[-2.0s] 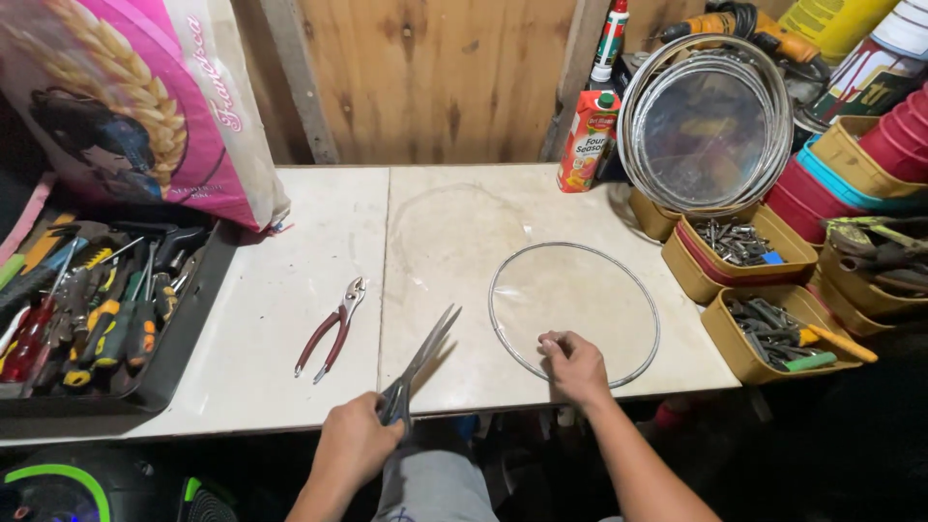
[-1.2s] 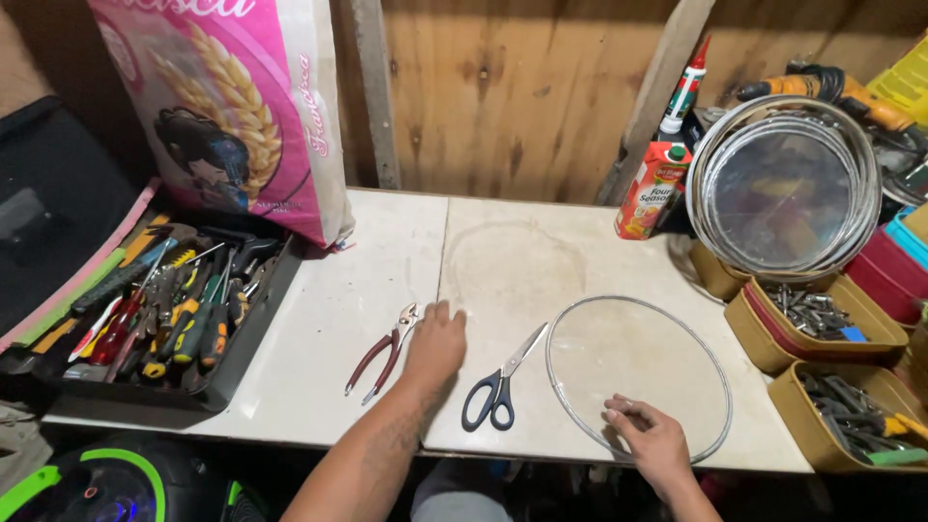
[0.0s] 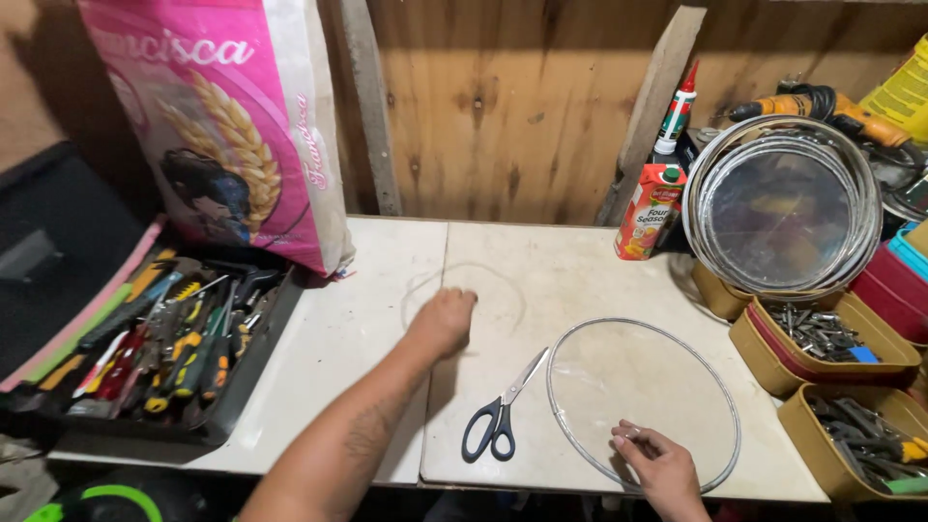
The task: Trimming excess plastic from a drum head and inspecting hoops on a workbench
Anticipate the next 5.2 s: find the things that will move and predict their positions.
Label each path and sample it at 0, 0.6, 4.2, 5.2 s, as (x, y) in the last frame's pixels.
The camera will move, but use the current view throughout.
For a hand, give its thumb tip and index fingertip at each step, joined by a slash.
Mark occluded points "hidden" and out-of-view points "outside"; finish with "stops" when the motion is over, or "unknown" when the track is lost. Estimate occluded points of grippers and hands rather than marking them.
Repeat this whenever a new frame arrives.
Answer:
black-handled scissors: (503, 406) (503, 406) (505, 409) (300, 390)
left hand: (454, 319)/(467, 306) (392, 408)/(417, 398) (512, 455)/(493, 404) (352, 429)/(334, 401)
right hand: (616, 441)/(614, 441) (554, 445)/(557, 451) unknown

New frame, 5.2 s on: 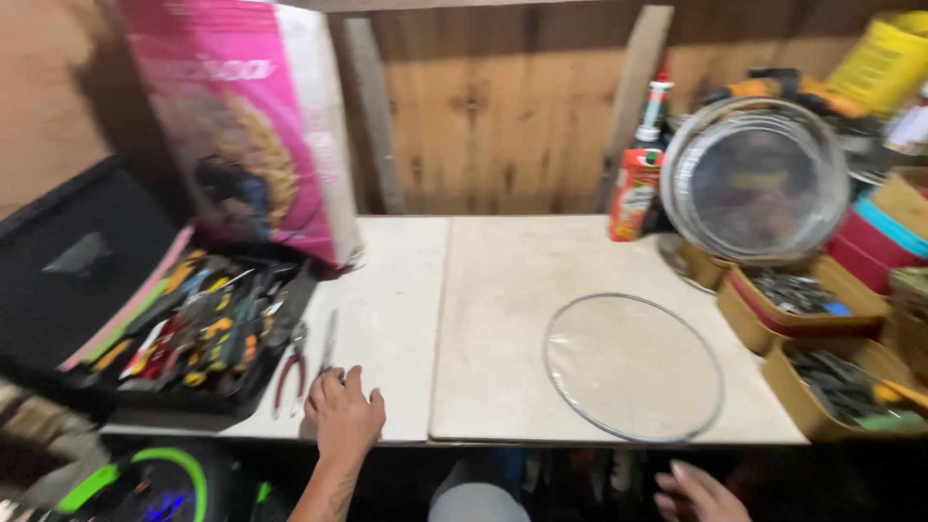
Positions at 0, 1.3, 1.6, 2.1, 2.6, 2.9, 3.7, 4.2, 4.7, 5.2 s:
black-handled scissors: (326, 362) (367, 332) stops
trimmed clear drum head: (634, 367) (677, 418) (690, 411) (578, 425) (527, 370) (524, 344) (524, 361) stops
large clear drum head: (755, 183) (755, 183) (755, 183) (755, 183) (755, 183) (755, 183) (754, 181) (778, 144) (565, 332) (531, 353)
left hand: (374, 395)/(357, 370) (520, 410)/(522, 403) (512, 417)/(516, 410) (482, 412)/(485, 409) (476, 387)/(474, 378) (508, 348)/(496, 330) (696, 202)/(682, 198) (681, 189)/(682, 180) (486, 377)/(483, 373) (473, 385)/(471, 384)
right hand: (678, 472)/(673, 464) (810, 521)/(787, 509) outside (691, 468)/(669, 464) (688, 383)/(690, 381) (673, 378)/(686, 385) (663, 392)/(685, 403) (661, 390)/(680, 399) (675, 380)/(689, 387) (685, 375)/(693, 386)

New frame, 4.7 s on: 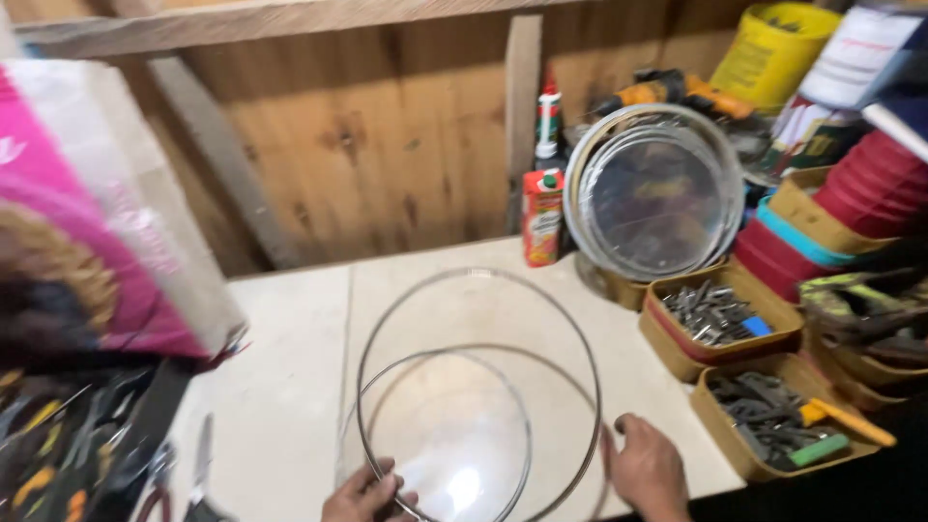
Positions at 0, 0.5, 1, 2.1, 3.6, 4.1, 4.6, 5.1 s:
large clear drum head: (478, 399) (437, 444) (423, 464) (416, 449) stops
medium clear drum head: hidden (658, 199) (658, 199) (658, 199) (652, 195) (685, 182) (576, 363) (591, 420)
smaller clear drum head: hidden hidden hidden hidden (651, 203) (684, 186) (577, 365) (623, 421)
small clear drum head: hidden hidden hidden hidden (652, 205) (687, 188) (580, 366) (631, 426)
left hand: (391, 478)/(392, 467) (375, 492)/(378, 485) outside/(346, 518) (401, 479)/(387, 461) (612, 170)/(598, 149) (662, 158)/(644, 153) (517, 335)/(501, 333) (578, 402)/(566, 417)

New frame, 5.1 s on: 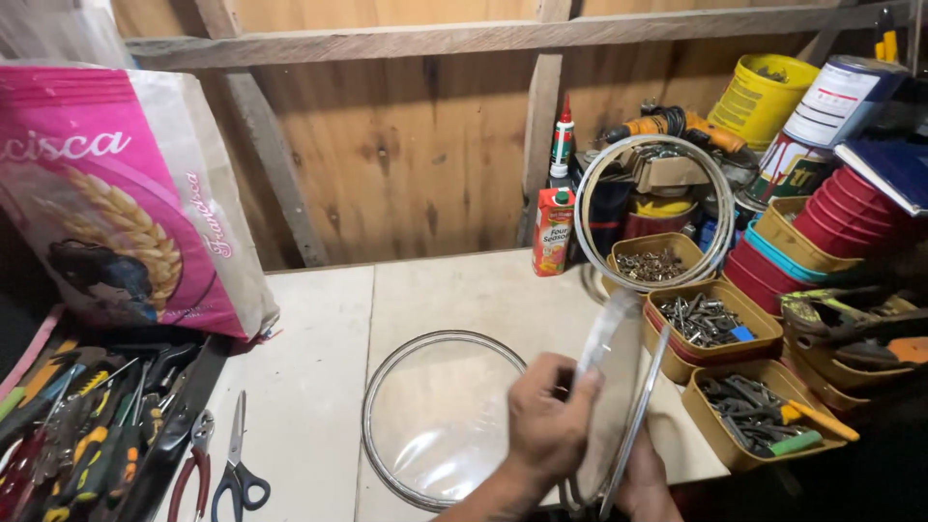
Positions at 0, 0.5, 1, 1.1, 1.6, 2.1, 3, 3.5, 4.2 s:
medium clear drum head: (602, 399) (586, 398) (584, 386) (557, 370) (452, 404) (459, 411) stops
smaller clear drum head: (626, 413) (594, 403) (621, 433) (631, 420) (704, 425) (698, 429) (524, 400) (460, 399) (459, 403)
small clear drum head: (634, 418) (598, 405) (628, 434) (640, 421) (707, 424) (700, 429) (598, 396) (612, 394) (479, 392)
left hand: (594, 374)/(584, 386) (572, 400)/(570, 402) (562, 376)/(548, 383) (513, 353)/(499, 347) (388, 393)/(371, 384) (420, 424)/(408, 407) (465, 419)/(465, 414) (402, 435)/(404, 438) (418, 428)/(409, 414)
right hand: (638, 404)/(595, 399) (603, 401)/(560, 405) (644, 412)/(620, 419) (650, 409)/(635, 417) (636, 421)/(643, 435) (640, 426)/(646, 439) (671, 416)/(654, 432) (684, 425)/(669, 442) (557, 392)/(551, 400)

